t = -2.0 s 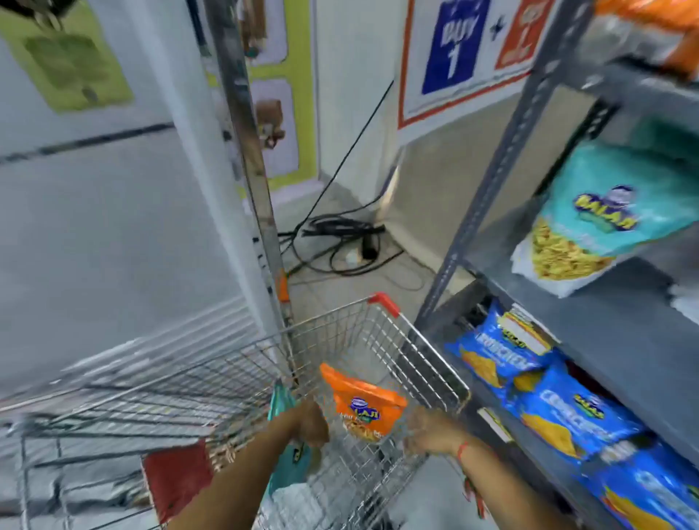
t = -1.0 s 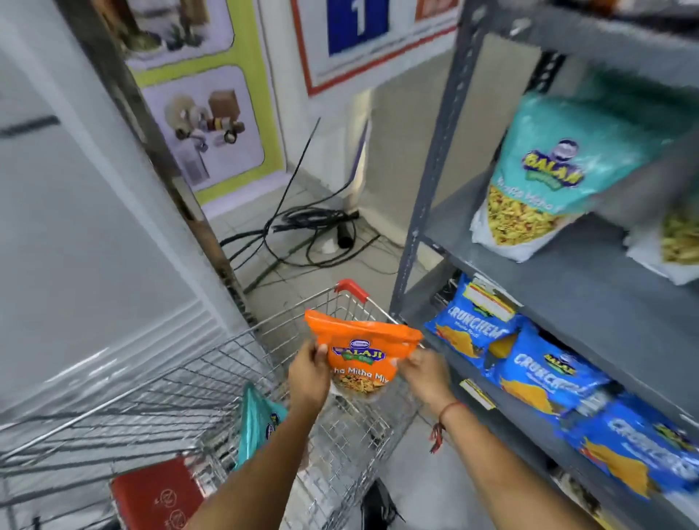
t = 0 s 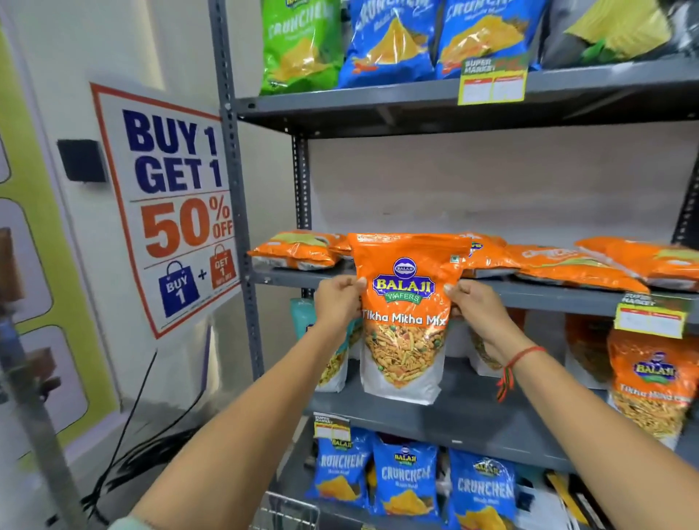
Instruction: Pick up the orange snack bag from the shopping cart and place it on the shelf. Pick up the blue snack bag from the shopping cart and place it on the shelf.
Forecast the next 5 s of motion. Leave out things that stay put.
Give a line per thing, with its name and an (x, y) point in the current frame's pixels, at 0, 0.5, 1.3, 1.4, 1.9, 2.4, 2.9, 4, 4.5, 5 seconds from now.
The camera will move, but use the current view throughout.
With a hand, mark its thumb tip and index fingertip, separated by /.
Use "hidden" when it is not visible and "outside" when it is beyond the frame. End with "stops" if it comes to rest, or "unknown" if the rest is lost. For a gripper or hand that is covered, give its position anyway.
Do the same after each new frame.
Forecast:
orange Balaji Tikha Mitha Mix bag: (404, 315) (425, 355) (521, 369) (523, 371) (516, 371) stops
teal Balaji Khatta Mitha Mix bag: outside outside outside outside outside outside outside (241, 496) (369, 385) (422, 286)
left hand: (363, 279)/(369, 286) (390, 318)/(398, 326) (494, 348)/(500, 356) (498, 348)/(503, 356) (443, 355)/(439, 352) (161, 490)/(157, 494) outside (188, 508)/(197, 515) (326, 344)/(330, 356) (378, 239)/(381, 245)
right hand: (444, 284)/(442, 302) (464, 328)/(459, 343) (552, 356)/(551, 367) (553, 359)/(551, 370) (523, 346)/(526, 347) (285, 436)/(284, 436) outside (270, 470)/(289, 479) (399, 349)/(411, 368) (459, 246)/(459, 261)

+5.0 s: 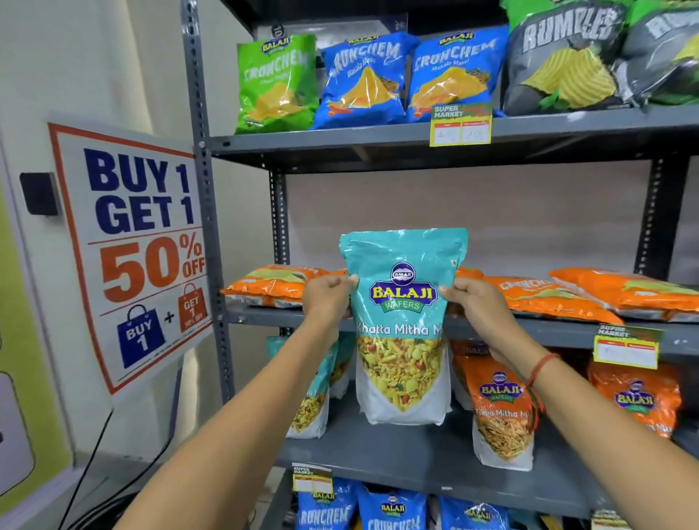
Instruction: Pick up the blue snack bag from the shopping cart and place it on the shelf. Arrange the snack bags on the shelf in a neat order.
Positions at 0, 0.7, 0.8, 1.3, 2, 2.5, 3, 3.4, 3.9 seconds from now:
teal Balaji Khatta Mitha Mix bag: (403, 325) (398, 405) (400, 407) (403, 395) (407, 403) (405, 398) stops
left hand: (356, 278)/(360, 284) (363, 373)/(366, 382) (366, 375)/(372, 381) (377, 367)/(379, 377) (397, 441)/(387, 418) (393, 435)/(374, 421) (465, 451)/(458, 435) (494, 455)/(467, 433) (498, 452)/(470, 434)
right hand: (438, 285)/(439, 300) (428, 384)/(425, 395) (426, 387)/(426, 401) (429, 378)/(430, 397) (413, 452)/(415, 431) (414, 448)/(429, 419) (511, 452)/(524, 435) (520, 459)/(528, 435) (526, 462)/(537, 436)

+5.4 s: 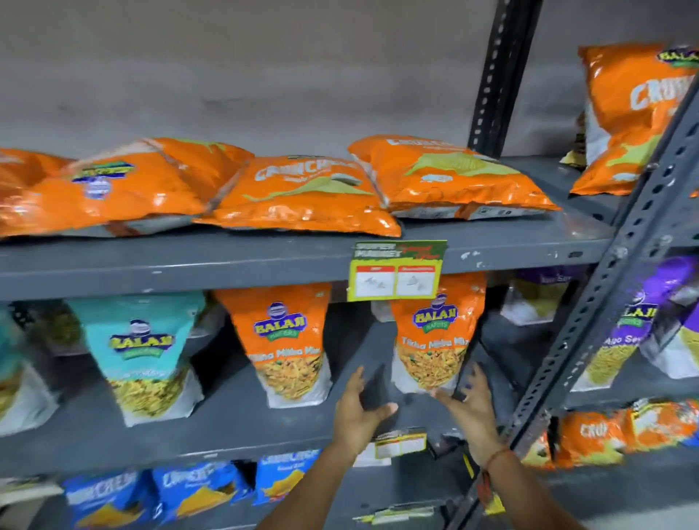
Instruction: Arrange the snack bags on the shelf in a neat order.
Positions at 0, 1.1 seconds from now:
left hand: (396, 407)/(363, 368) outside
right hand: (432, 392)/(464, 360) (12, 435)/(48, 381)

